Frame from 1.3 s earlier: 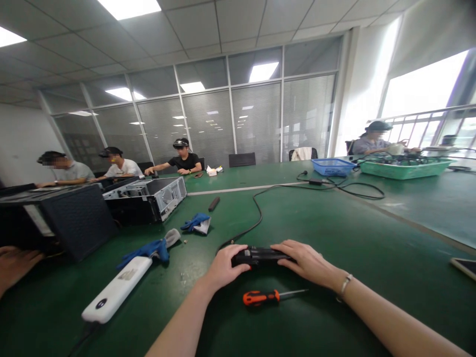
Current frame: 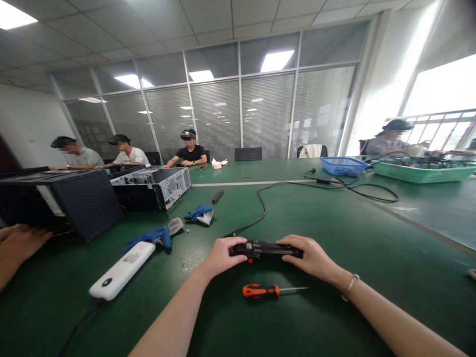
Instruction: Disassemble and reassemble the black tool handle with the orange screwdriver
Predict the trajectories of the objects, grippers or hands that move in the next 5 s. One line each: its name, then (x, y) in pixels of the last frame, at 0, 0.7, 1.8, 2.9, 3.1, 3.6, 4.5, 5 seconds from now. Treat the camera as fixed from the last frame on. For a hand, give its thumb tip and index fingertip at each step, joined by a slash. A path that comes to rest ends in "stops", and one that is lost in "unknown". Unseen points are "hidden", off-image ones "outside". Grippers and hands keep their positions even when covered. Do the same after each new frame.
left hand: (246, 259)/(249, 242) (246, 260)/(249, 241) (248, 269)/(250, 239) (251, 259)/(254, 240) (251, 259)/(254, 240) (251, 264)/(254, 238) (249, 257)/(247, 226) (249, 259)/(245, 224)
right hand: (285, 257)/(278, 244) (285, 255)/(278, 243) (283, 253)/(276, 243) (282, 257)/(273, 243) (282, 256)/(274, 243) (280, 251)/(273, 242) (281, 249)/(272, 238) (282, 247)/(273, 234)

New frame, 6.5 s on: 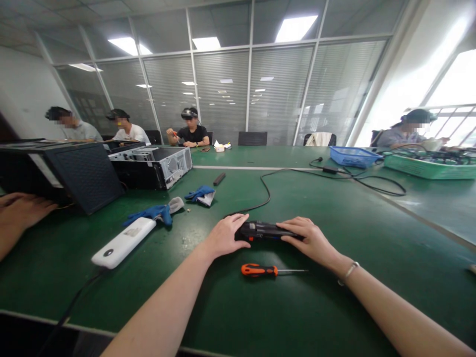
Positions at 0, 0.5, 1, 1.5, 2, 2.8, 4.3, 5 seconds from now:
orange and black screwdriver: (269, 271) (269, 271) (269, 271) (269, 271) (278, 217) (274, 230) (262, 235) (263, 232)
black corded electric tool: (269, 234) (269, 234) (270, 235) (272, 236) (272, 235) (278, 236) (285, 234) (286, 234)
black handle cover shell: (265, 229) (265, 229) (265, 231) (264, 231) (266, 231) (263, 231) (288, 230) (289, 230)
left hand: (249, 247)/(249, 216) (248, 242)/(250, 218) (250, 238)/(252, 223) (249, 241)/(250, 226) (250, 239)/(257, 229) (255, 237)/(258, 231) stops
right hand: (284, 237)/(276, 225) (284, 238)/(275, 226) (281, 240)/(276, 230) (269, 260)/(263, 236) (273, 225)/(277, 203) (273, 237)/(275, 218) (267, 242)/(257, 225) (269, 240)/(261, 221)

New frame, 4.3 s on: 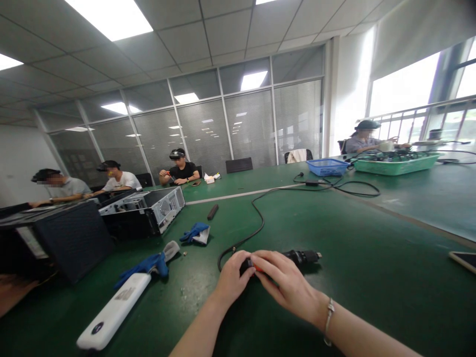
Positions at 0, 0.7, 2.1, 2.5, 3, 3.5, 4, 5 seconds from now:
orange and black screwdriver: (257, 268) (258, 264) (258, 260) (273, 242) (275, 238) (263, 240) (263, 234) (263, 235)
black corded electric tool: (283, 261) (283, 261) (283, 261) (280, 269) stops
black handle cover shell: (284, 256) (285, 256) (286, 256) (273, 266) stops
left hand: (252, 269)/(256, 260) (253, 270)/(257, 259) (254, 273)/(256, 262) (258, 279)/(261, 266) (260, 281)/(261, 267) (260, 280)/(261, 267) stops
right hand: (263, 274)/(249, 259) (264, 272)/(252, 254) (266, 268)/(253, 248) (277, 245)/(281, 221) (278, 239)/(283, 217) (262, 243)/(258, 220) (262, 237)/(264, 215) (263, 241)/(260, 217)

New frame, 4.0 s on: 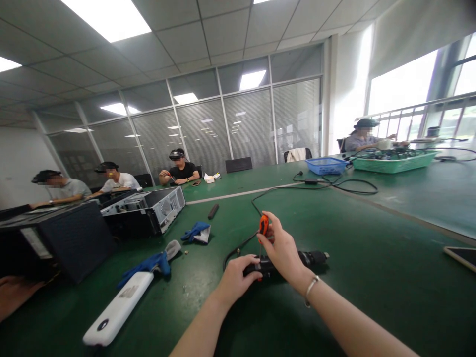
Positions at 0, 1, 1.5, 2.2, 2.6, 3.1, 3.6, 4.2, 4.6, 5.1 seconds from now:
orange and black screwdriver: (263, 232) (263, 233) (259, 233) (263, 233) (263, 232) (262, 233) (254, 244) (248, 248) stops
black corded electric tool: (277, 267) (277, 265) (276, 264) (275, 263) (276, 263) (276, 263) (289, 262) stops
black handle cover shell: (269, 264) (270, 262) (269, 261) (268, 260) (269, 260) (268, 260) (292, 256) (286, 256) stops
left hand: (262, 276)/(262, 262) (259, 274)/(261, 261) (259, 275)/(258, 263) (248, 273)/(251, 261) (245, 271)/(248, 267) (244, 267)/(248, 265) (249, 268)/(254, 268) (248, 269)/(254, 270) stops
right hand: (262, 235)/(263, 214) (263, 239)/(260, 216) (263, 239)/(259, 215) (264, 238)/(262, 215) (265, 238)/(263, 215) (263, 240)/(265, 218) (256, 253)/(253, 231) (252, 258)/(244, 239) (251, 260)/(241, 242) (250, 261)/(239, 241)

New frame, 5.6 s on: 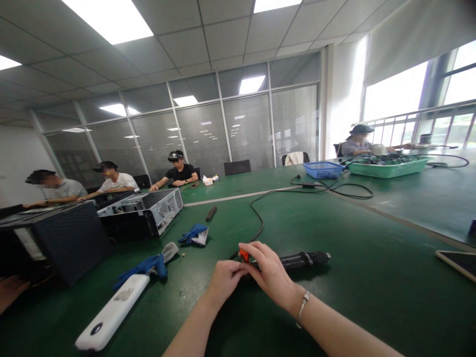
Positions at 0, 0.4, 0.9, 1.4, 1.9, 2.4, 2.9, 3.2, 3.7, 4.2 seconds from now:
orange and black screwdriver: (244, 256) (245, 256) (244, 255) (244, 256) (244, 257) (246, 256) (245, 256) (244, 258) (247, 256) (263, 312)
right hand: (246, 263)/(239, 246) (248, 262)/(239, 245) (249, 263)/(238, 243) (249, 265)/(239, 245) (248, 263)/(239, 245) (249, 261)/(238, 245) (247, 263)/(237, 248) (247, 265)/(236, 247) (249, 265)/(239, 246) (269, 322)/(253, 313)

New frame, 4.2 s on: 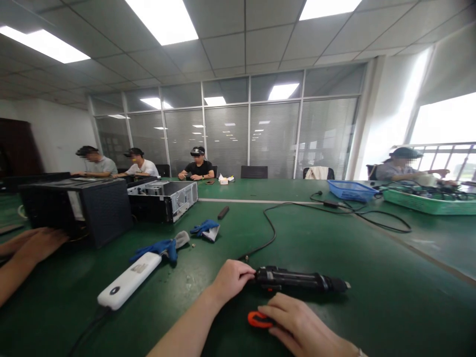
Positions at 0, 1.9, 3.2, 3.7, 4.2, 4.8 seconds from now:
orange and black screwdriver: (266, 320) (279, 326) stops
black corded electric tool: (296, 282) (391, 262) (404, 273) (404, 273) (387, 266) (279, 262)
black handle cover shell: (289, 277) (383, 255) (285, 264) (271, 281) (271, 280) (274, 286)
left hand: (254, 277)/(259, 276) (247, 274)/(250, 275) (250, 280)/(250, 256) (253, 290)/(253, 272) (255, 293)/(253, 275) (257, 301)/(256, 278)
right hand: (273, 331)/(257, 317) (398, 268)/(403, 279) (308, 275)/(303, 266) (339, 264)/(342, 252) (386, 272)/(391, 277) (287, 267)/(281, 258)

